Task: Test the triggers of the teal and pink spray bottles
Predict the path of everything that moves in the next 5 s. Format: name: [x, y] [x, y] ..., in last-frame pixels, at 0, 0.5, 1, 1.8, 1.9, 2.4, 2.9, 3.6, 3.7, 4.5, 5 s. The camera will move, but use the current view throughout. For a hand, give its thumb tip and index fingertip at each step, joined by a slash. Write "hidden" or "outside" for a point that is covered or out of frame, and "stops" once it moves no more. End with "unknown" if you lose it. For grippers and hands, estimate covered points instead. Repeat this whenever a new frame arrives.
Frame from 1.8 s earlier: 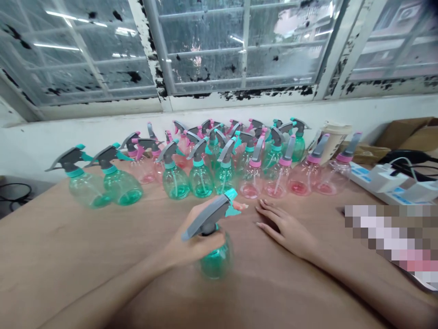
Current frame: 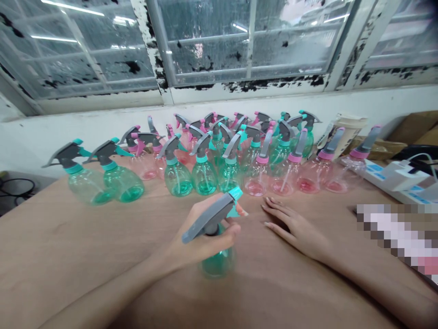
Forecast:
teal spray bottle with grey head: [216, 240] [215, 235] [215, 235] [215, 234] [215, 234] [215, 235] [215, 234] [181, 226] [153, 216] [149, 179] [144, 178]
left hand: [237, 227]/[243, 217] [222, 224]/[233, 214] unknown

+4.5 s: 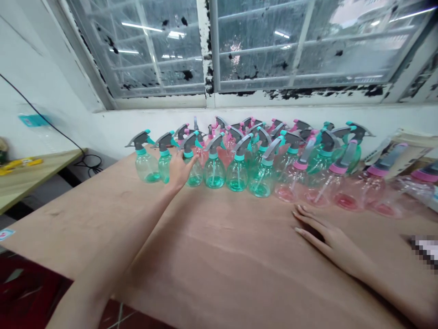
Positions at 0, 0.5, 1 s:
left hand: [197, 155]/[190, 154] [188, 160]/[177, 151] [220, 161]/[210, 151]

